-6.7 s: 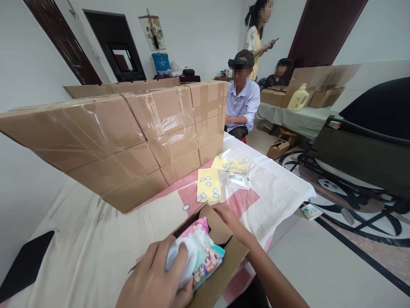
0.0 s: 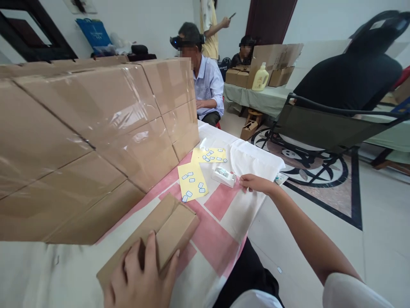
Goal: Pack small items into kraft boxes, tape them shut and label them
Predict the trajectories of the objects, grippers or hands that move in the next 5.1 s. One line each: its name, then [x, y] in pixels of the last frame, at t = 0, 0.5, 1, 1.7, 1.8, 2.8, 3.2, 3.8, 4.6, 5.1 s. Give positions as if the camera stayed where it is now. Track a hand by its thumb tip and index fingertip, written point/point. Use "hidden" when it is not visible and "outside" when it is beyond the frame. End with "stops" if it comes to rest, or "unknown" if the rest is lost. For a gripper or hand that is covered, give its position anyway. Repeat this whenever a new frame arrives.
kraft cardboard box: [154, 242] [139, 257] [143, 254] [146, 245] [147, 244] [145, 246] [147, 244] [147, 245] [144, 249] [144, 249]
clear tape strip: hidden [180, 265] [137, 273] [126, 266] [127, 269] [122, 277] [127, 271] [129, 264] [133, 266] [129, 266]
left hand: [171, 252]/[148, 231] [178, 266]/[173, 254] [128, 279]/[131, 290] [135, 265]/[129, 272] [135, 266]/[128, 272] [132, 269]/[127, 274] [133, 266]/[127, 269] [133, 259]/[128, 260] [125, 275]/[126, 257] [147, 287]/[138, 260]
right hand: [237, 184]/[240, 187] [189, 252]/[190, 264] [159, 234]/[146, 222] [161, 232]/[147, 220] [161, 232]/[147, 221] [161, 231]/[149, 220] stops

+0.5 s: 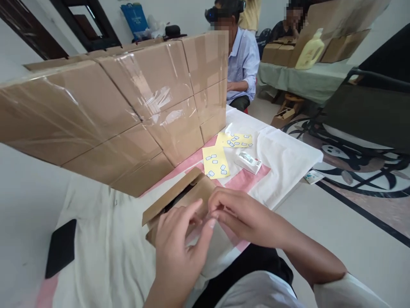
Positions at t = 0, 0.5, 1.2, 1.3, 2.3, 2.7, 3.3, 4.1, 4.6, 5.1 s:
clear tape strip: [208, 217] [174, 217] [165, 213] [166, 215] [162, 220] [165, 217] [166, 213] [169, 215] [165, 215] [161, 220]
left hand: [206, 219]/[203, 208] [168, 219]/[169, 228] [171, 214]/[166, 217] [170, 214]/[166, 217] [168, 217]/[165, 218] [169, 215]/[165, 215] [168, 211]/[165, 210] [164, 219]/[164, 207] [177, 234]/[172, 212] unknown
right hand: [216, 210]/[217, 218] [188, 196]/[179, 185] [190, 196]/[179, 185] [190, 196]/[179, 185] [190, 195]/[181, 186] [190, 195]/[182, 187] [190, 195]/[182, 186] [191, 196]/[183, 187] [192, 194]/[183, 187] [223, 159]/[220, 158]

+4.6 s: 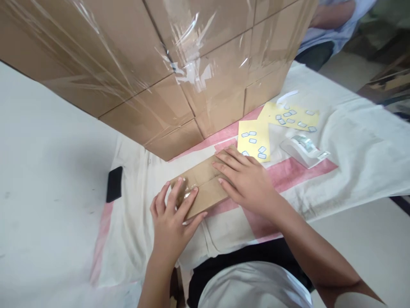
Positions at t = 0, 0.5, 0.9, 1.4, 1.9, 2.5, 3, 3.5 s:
blue-edged label sticker: [313, 129] [313, 129] [313, 129] [311, 129] [310, 130] [313, 129] [327, 124] [247, 177]
right hand: [223, 178]/[213, 167] [267, 140]/[262, 138] [253, 155]/[264, 135] [305, 122]/[299, 115] [314, 131]/[308, 134] [317, 133]/[313, 135] [324, 128]/[321, 126] [256, 180]/[247, 175]

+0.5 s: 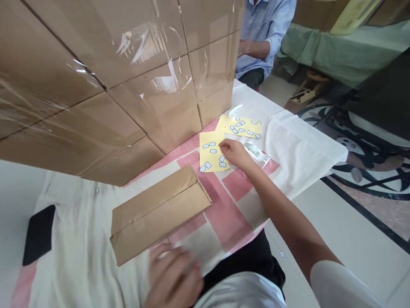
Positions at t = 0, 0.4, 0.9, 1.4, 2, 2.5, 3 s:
blue-edged label sticker: [258, 135] [258, 135] [257, 136] [257, 136] [259, 135] [262, 132] [207, 190]
right hand: [223, 149]/[219, 147] [215, 164]/[222, 144] [249, 131]/[244, 126] [259, 137]/[257, 139] [262, 138]/[260, 140] [261, 136]/[259, 134] [215, 191]/[206, 188]

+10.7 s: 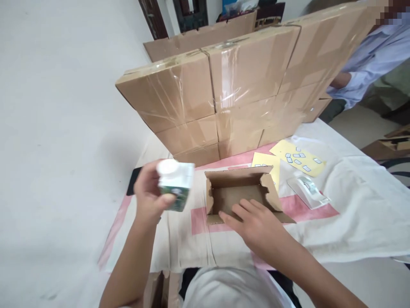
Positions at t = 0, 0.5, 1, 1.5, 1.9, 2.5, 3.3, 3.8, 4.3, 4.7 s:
kraft cardboard box: [242, 195] [238, 194] [238, 198] [238, 205] [238, 206] [240, 195] stops
green and white drink carton: [175, 184] [244, 185] [247, 200] [247, 209] [244, 206] [241, 201] [236, 194] stops
left hand: [176, 195]/[167, 163] [253, 192]/[252, 180] [249, 202]/[240, 203] [242, 204]/[245, 201] [241, 202]/[242, 198] unknown
right hand: [242, 221]/[222, 214] [275, 207]/[265, 197] [271, 207]/[269, 202] [270, 209]/[273, 210] [269, 209]/[273, 210] [267, 196]/[267, 193] [177, 231]/[172, 234] [197, 232]/[196, 236] [199, 240]/[192, 235] [199, 239]/[193, 237]

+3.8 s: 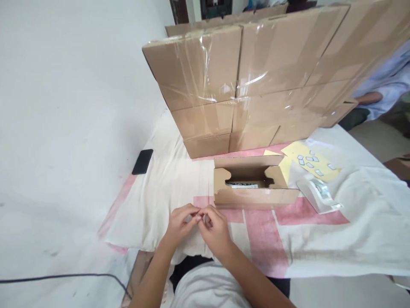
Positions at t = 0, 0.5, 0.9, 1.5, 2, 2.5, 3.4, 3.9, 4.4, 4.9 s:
kraft cardboard box: [251, 183] [251, 183] [251, 183] [251, 183] [251, 183] [245, 184] [241, 185] [245, 182] [245, 184] [245, 186]
left hand: [201, 215]/[201, 215] [189, 160]/[188, 162] [192, 157]/[189, 157] [193, 159]/[188, 157] [200, 179]/[202, 173] [215, 181]/[210, 155] [247, 195]/[251, 180] [252, 199]/[253, 181] [255, 199]/[253, 180] [257, 200]/[254, 180]
right hand: [200, 215]/[199, 219] [199, 225]/[194, 219] [199, 224]/[194, 221] [199, 224]/[194, 223] [292, 238]/[291, 225] [277, 188]/[295, 161] [344, 205]/[338, 204] [327, 199]/[334, 199] [333, 202]/[341, 206] [338, 204]/[349, 213]

